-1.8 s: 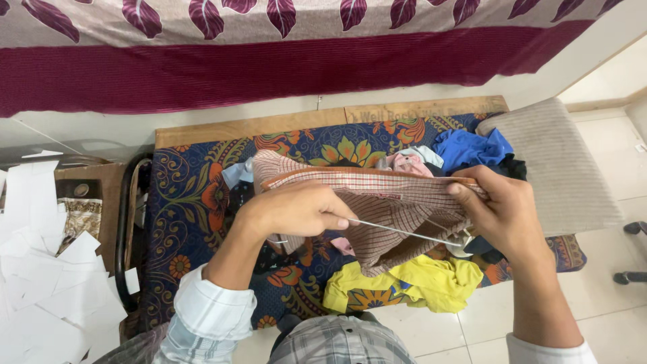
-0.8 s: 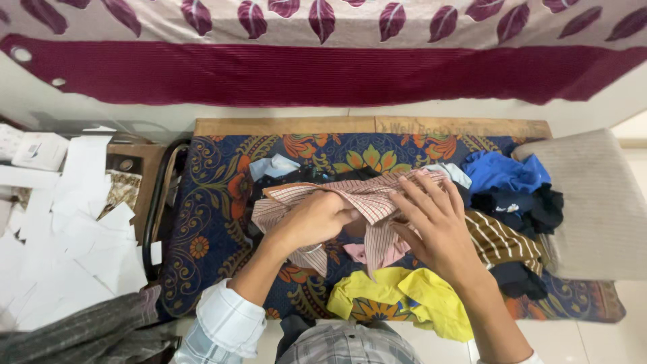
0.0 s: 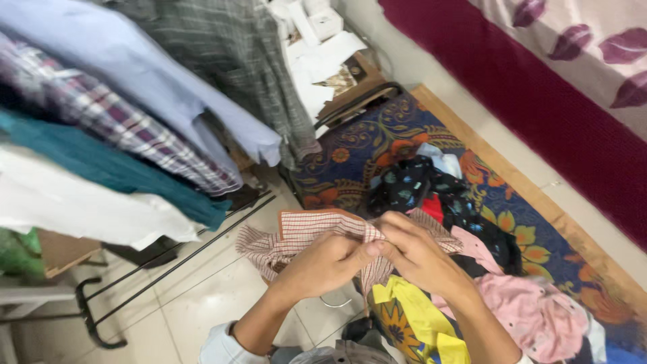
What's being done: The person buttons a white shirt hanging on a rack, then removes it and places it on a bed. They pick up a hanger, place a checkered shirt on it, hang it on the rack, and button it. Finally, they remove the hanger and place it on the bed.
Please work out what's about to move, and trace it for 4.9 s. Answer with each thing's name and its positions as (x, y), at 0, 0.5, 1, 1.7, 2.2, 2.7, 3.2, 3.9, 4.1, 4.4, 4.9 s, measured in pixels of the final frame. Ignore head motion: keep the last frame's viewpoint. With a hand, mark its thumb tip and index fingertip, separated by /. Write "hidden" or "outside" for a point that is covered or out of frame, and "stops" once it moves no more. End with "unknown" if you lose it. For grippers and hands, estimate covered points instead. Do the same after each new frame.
red and white checkered shirt: (334, 238) outside outside outside outside outside outside outside outside outside outside
silver wire hanger: (336, 288) outside outside hidden hidden hidden hidden hidden hidden hidden hidden
left hand: (376, 250)/(362, 265) (91, 341)/(149, 351) outside outside outside outside outside outside outside outside outside
right hand: (378, 247)/(371, 230) (193, 359)/(179, 326) outside/(3, 352) outside outside outside outside outside outside outside outside

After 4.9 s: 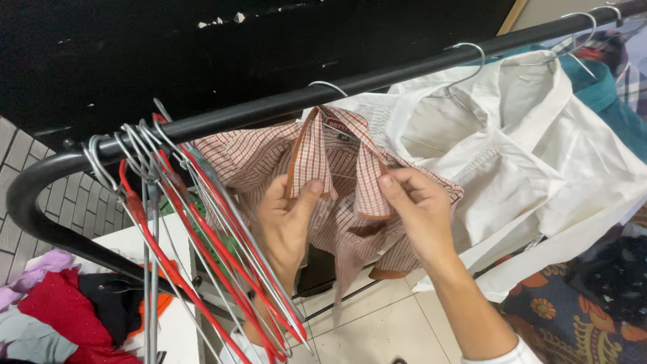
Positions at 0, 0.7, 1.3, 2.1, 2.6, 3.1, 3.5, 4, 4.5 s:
red and white checkered shirt: (344, 192) (349, 181) (351, 183) (354, 191) (358, 193) (357, 187) (358, 181) (367, 184) (368, 179)
left hand: (316, 187)/(313, 183) (335, 205)/(351, 180) (360, 199)/(357, 181) (351, 201)/(347, 193) (356, 196)/(353, 189) (359, 188)/(355, 177) (358, 193)/(350, 179) (370, 186)/(363, 178) (373, 187)/(371, 174)
right hand: (382, 180)/(377, 175) (356, 199)/(371, 179) (384, 184)/(380, 166) (388, 196)/(380, 188) (383, 200)/(381, 196) (400, 191)/(391, 186) (399, 200)/(396, 191) (396, 195)/(393, 187) (398, 193)/(396, 184)

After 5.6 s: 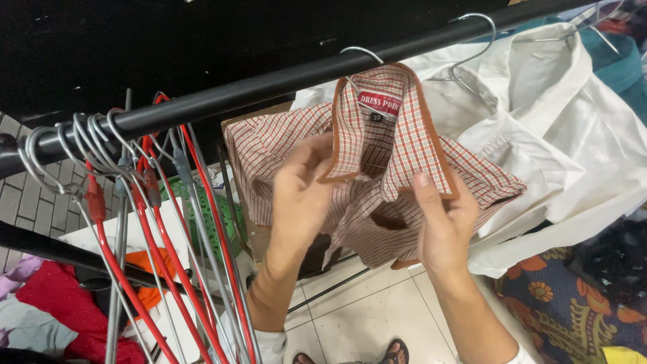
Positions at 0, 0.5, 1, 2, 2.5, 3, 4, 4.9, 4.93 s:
red and white checkered shirt: (369, 177) (375, 184) (381, 196) (370, 188) (371, 196) (366, 189) (365, 178) stops
left hand: (334, 156)/(341, 134) (341, 103)/(337, 99) (344, 102)/(350, 94) (329, 81)/(329, 100) (327, 78)/(329, 96) (323, 73)/(294, 44) (330, 87)/(326, 72) (338, 147)/(329, 138) (337, 148)/(330, 142)
right hand: (423, 179)/(420, 163) (428, 130)/(431, 125) (420, 99)/(417, 97) (410, 96)/(421, 123) (402, 85)/(403, 105) (406, 83)/(396, 69) (389, 101)/(400, 93) (413, 174)/(450, 169) (409, 178)/(447, 170)

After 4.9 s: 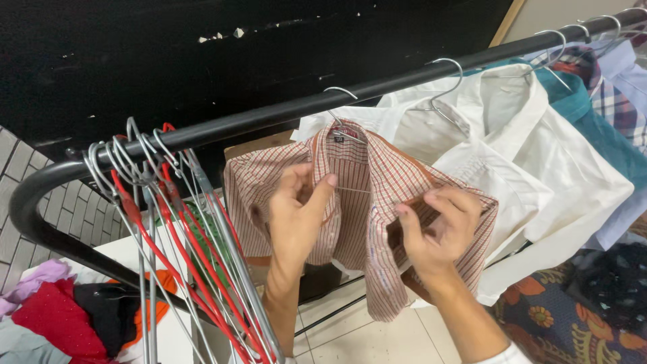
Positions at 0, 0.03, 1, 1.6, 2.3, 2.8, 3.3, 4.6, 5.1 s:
red and white checkered shirt: (359, 202) (357, 202) (359, 204) (380, 203) (378, 210) (390, 208) (385, 206) (392, 201) (391, 198)
left hand: (332, 178)/(324, 171) (331, 180)/(325, 174) (317, 182)/(301, 155) (369, 199)/(354, 175) (375, 202)/(375, 196) (382, 214)/(386, 203) (378, 212)/(382, 203) (382, 215)/(385, 202) (383, 215)/(384, 196)
right hand: (399, 203)/(430, 197) (396, 206)/(428, 198) (353, 223)/(367, 215) (403, 200)/(406, 188) (416, 217)/(405, 216) (420, 210)/(404, 220) (415, 217)/(403, 221) (397, 230)/(397, 209) (403, 235)/(400, 213)

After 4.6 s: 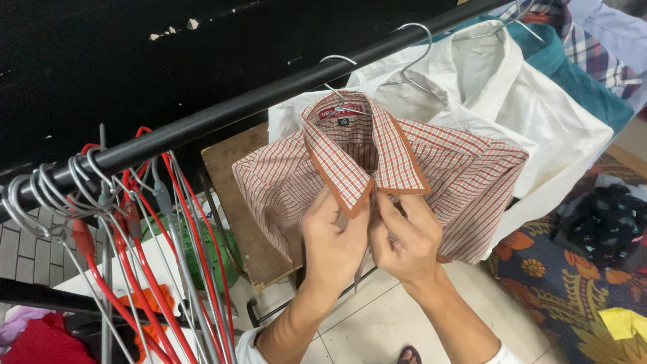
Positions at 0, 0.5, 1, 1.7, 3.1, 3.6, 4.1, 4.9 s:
left hand: (365, 199)/(367, 184) (366, 199)/(364, 179) (369, 199)/(365, 177) (369, 200)/(367, 176) (374, 193)/(371, 176) (373, 194)/(379, 177) (374, 188)/(376, 182) (379, 196)/(373, 179)
right hand: (381, 211)/(380, 190) (388, 216)/(382, 194) (385, 195)/(383, 188) (390, 195)/(386, 181) (393, 187)/(398, 168) (395, 180)/(392, 175) (387, 198)/(394, 182) (383, 192)/(393, 178)

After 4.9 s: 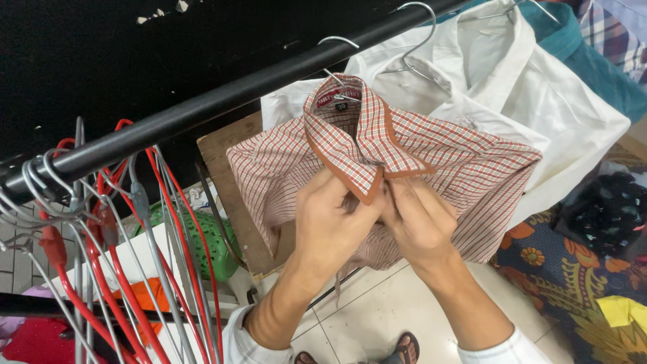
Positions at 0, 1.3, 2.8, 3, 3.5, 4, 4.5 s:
red and white checkered shirt: (376, 167) (383, 169) (369, 180) (369, 181) (365, 177) (362, 167) (360, 172)
left hand: (380, 189)/(374, 172) (358, 199)/(358, 183) (336, 236)/(344, 219) (338, 237)/(344, 219) (355, 229)/(345, 218) (354, 229)/(349, 220) (354, 230)/(349, 223)
right hand: (385, 185)/(395, 170) (390, 197)/(391, 186) (369, 222)/(369, 216) (366, 228)/(361, 228) (364, 231)/(362, 226) (367, 233)/(365, 223) (367, 232)/(364, 221)

